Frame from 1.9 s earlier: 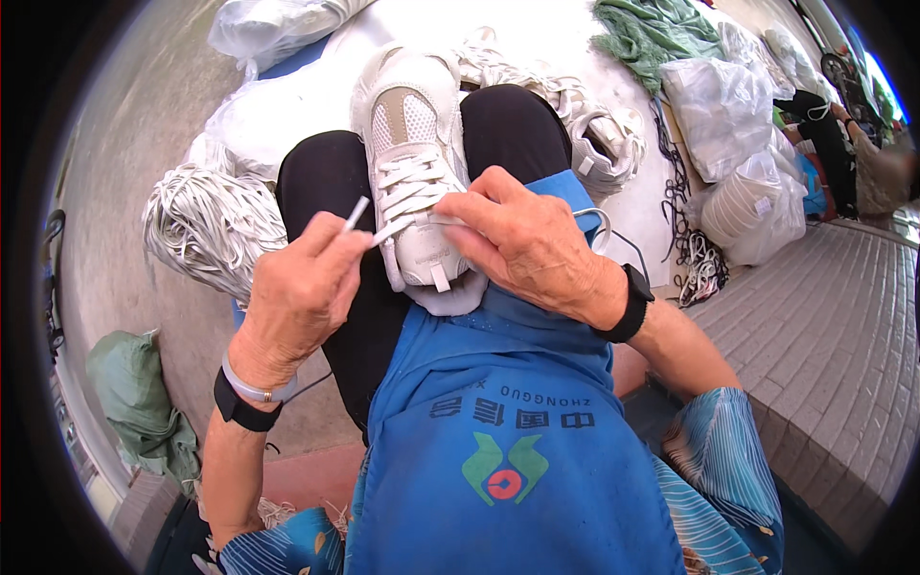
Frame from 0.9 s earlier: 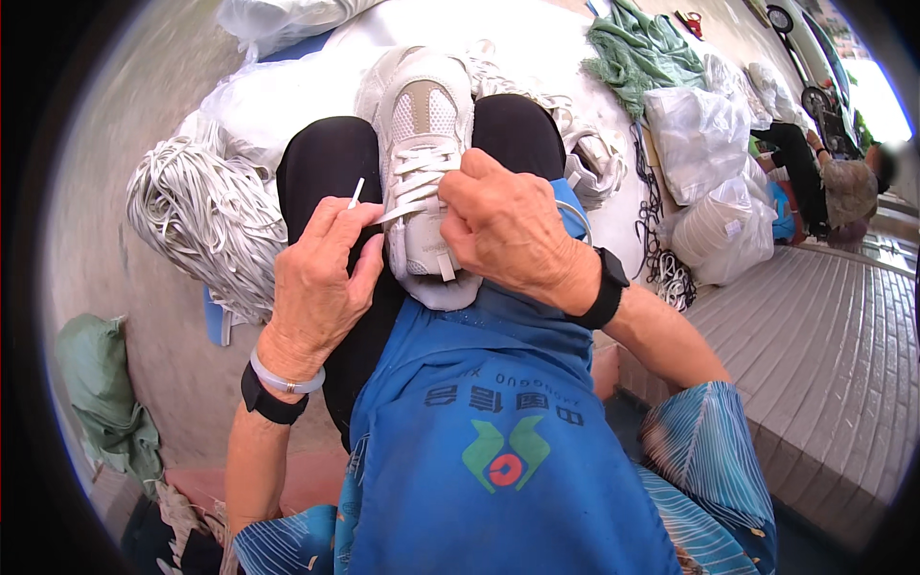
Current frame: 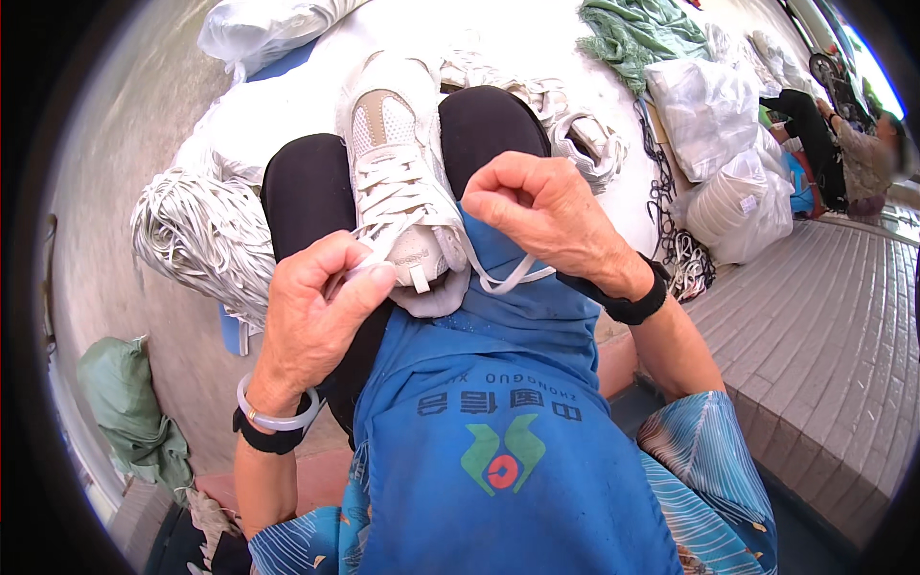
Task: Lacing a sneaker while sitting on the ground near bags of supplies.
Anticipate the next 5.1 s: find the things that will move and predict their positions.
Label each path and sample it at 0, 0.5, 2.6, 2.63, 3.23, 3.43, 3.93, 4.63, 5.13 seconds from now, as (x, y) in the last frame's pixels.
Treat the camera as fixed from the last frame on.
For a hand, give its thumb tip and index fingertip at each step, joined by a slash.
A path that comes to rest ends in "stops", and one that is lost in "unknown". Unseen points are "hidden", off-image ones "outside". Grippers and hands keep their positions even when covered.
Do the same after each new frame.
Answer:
flat white shoelace: (407, 213) (398, 211) (401, 213) (402, 213) (401, 210) (402, 209) (408, 209) (401, 206) (395, 190)
left hand: (388, 273)/(368, 284) (356, 249)/(369, 229) (362, 230)/(354, 214) (362, 229)/(353, 215) (374, 224)/(349, 242) (378, 220)/(348, 240) (381, 221)/(354, 236) (371, 225)/(364, 223) (389, 230)/(382, 226)
right hand: (472, 206)/(468, 206) (426, 220)/(414, 205) (466, 242)/(478, 227) (468, 236)/(482, 219) (432, 235)/(460, 230) (434, 222)/(456, 213) (453, 218)/(464, 203) (434, 221)/(441, 215) (444, 219)/(440, 203)

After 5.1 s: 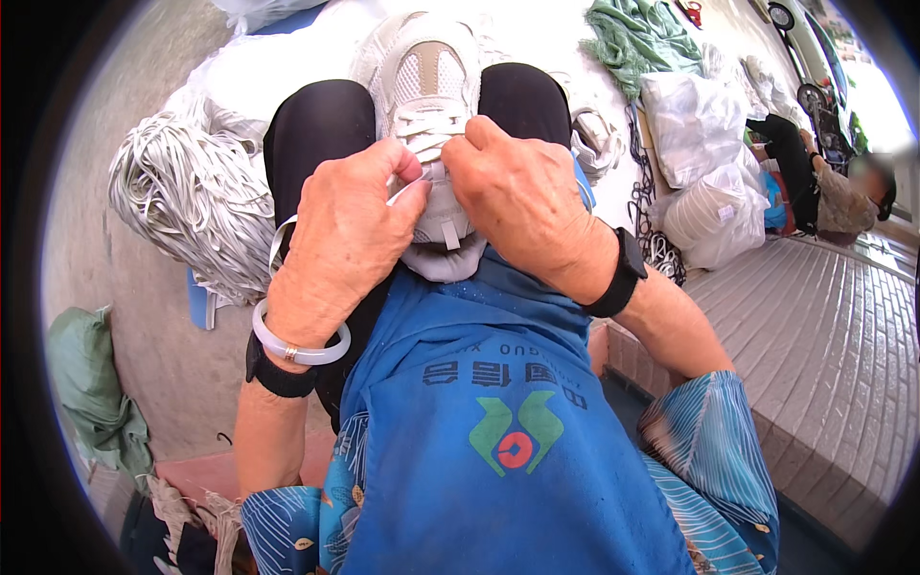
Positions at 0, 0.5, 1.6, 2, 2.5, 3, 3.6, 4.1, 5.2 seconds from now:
flat white shoelace: (427, 147) (424, 156) (439, 170) (446, 167) (428, 168) (434, 170) (433, 169) (429, 170) (436, 163)
left hand: (416, 186)/(407, 181) (381, 207)/(408, 183) (385, 176)/(378, 177) (363, 221)/(361, 211) (365, 196)/(367, 187) (368, 178)/(370, 177) (376, 183)/(368, 183) (389, 209)/(379, 181) (392, 189)/(396, 177)
right hand: (471, 183)/(471, 166) (465, 192)/(472, 184) (579, 161)/(568, 142) (591, 149)/(583, 146) (536, 252)/(546, 220) (549, 227)/(536, 210) (501, 160)/(498, 141) (480, 175)/(474, 159) (487, 171)/(500, 170)

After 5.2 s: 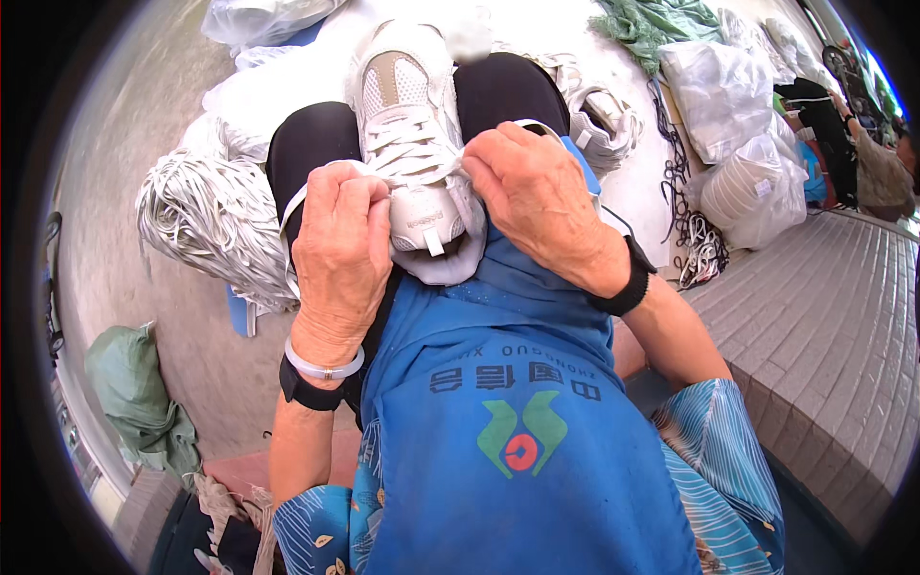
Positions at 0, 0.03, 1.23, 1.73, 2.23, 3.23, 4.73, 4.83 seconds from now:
flat white shoelace: (417, 171) (417, 171) (397, 184) (404, 184) (434, 181) (443, 176) (412, 187) (411, 190)
left hand: (379, 202)/(378, 191) (379, 202)/(378, 191) (506, 326)/(497, 316) (605, 476)/(633, 462) (424, 221)/(443, 225) (436, 259)/(416, 268) (167, 403)/(204, 426) (152, 402)/(179, 426)
right hand: (471, 171)/(485, 168) (467, 173)/(480, 171) (462, 192)/(452, 179) (425, 300)/(427, 296) (393, 411)/(396, 397) (371, 434)/(371, 416) (434, 238)/(447, 230) (445, 258)/(461, 255)

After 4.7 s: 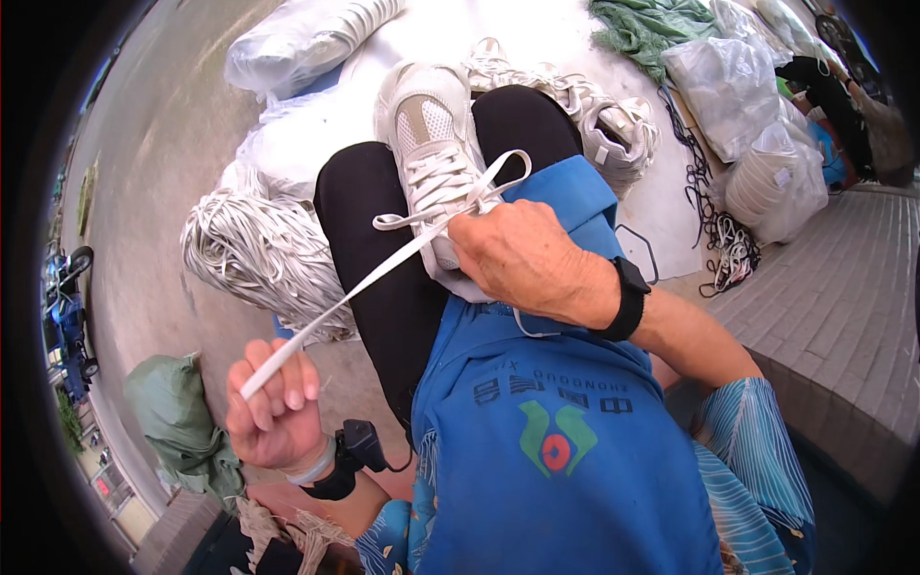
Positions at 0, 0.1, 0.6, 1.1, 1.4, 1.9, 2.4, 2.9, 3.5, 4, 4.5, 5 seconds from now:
left hand: (225, 405)/(259, 430) (208, 406)/(232, 431) (163, 450)/(169, 453) (234, 367)/(244, 340) (410, 247)/(404, 229) (408, 255)/(398, 248) (407, 211)/(393, 222) (392, 237)/(378, 253) (349, 249)/(350, 228) (404, 239)/(398, 248) (360, 239)/(357, 222) (402, 255)/(403, 240)
right hand: (470, 259)/(481, 251) (481, 275)/(496, 272) (604, 268)/(621, 270) (478, 219)/(476, 203) (491, 238)/(489, 206) (504, 248)/(492, 204) (467, 261)/(470, 233) (518, 221)/(536, 242) (611, 144)/(602, 128) (512, 182)/(513, 177) (530, 208)/(538, 213) (512, 224)/(506, 217)

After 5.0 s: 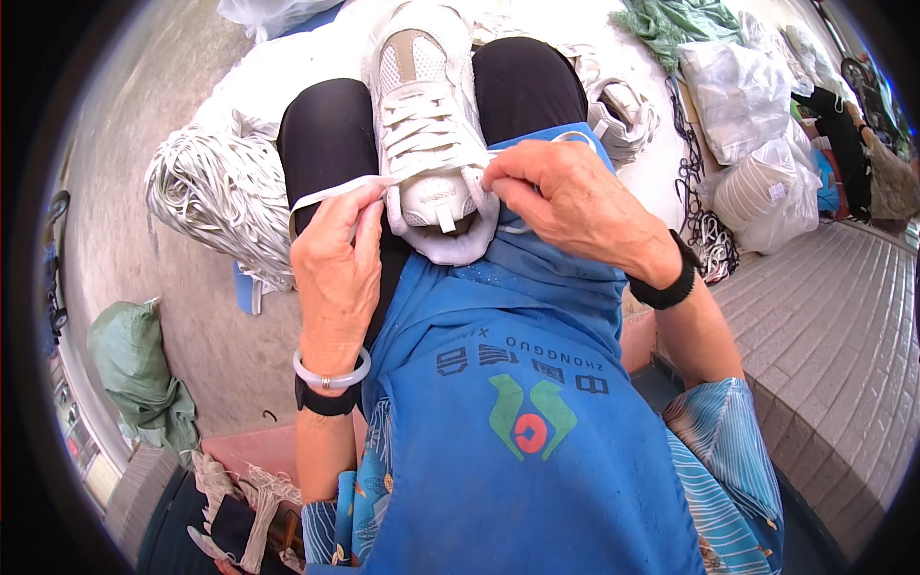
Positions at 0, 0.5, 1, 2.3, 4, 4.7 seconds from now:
white and beige sneaker: (427, 132) (427, 130) (428, 128) (427, 129) (406, 108) (418, 123)
flat white shoelace: (433, 161) (434, 162) (437, 165) (434, 164) (411, 154) (427, 161)
left hand: (372, 204)/(376, 186) (369, 186)/(378, 169) (376, 187)/(372, 178) (386, 204)/(396, 175) (573, 418)/(598, 406) (415, 241)/(454, 249)
right hand: (501, 184)/(494, 175) (542, 216)/(536, 197) (544, 210)/(533, 195) (493, 152)/(492, 145) (473, 265)/(481, 267) (400, 350)/(409, 347)

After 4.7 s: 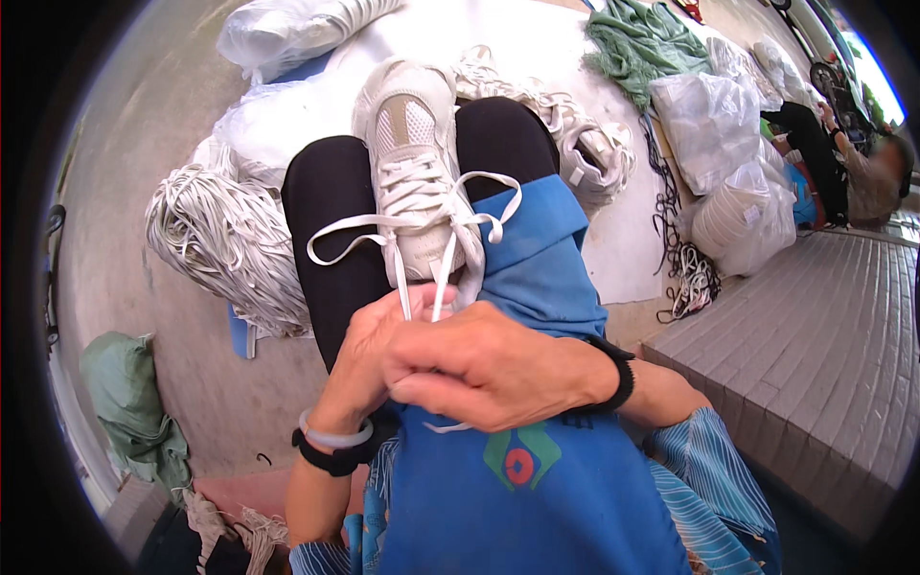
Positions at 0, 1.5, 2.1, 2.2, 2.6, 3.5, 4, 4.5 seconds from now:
flat white shoelace: (423, 218) (419, 239) (425, 238) (428, 231) (429, 231) (429, 236) (428, 235) (417, 214)
left hand: (412, 290)/(447, 297) (348, 294)/(361, 316) (345, 288)/(359, 312) (341, 285)/(352, 310) (323, 283)/(331, 310) (300, 295)/(311, 321) (287, 308)/(290, 338) (368, 214)/(367, 198)
right hand: (404, 386)/(412, 383) (573, 184)/(559, 187) (498, 188)/(495, 187) (516, 158)/(512, 154) (519, 185)/(517, 180) (526, 252)/(534, 243) (540, 250)/(543, 239) (453, 223)/(449, 210)

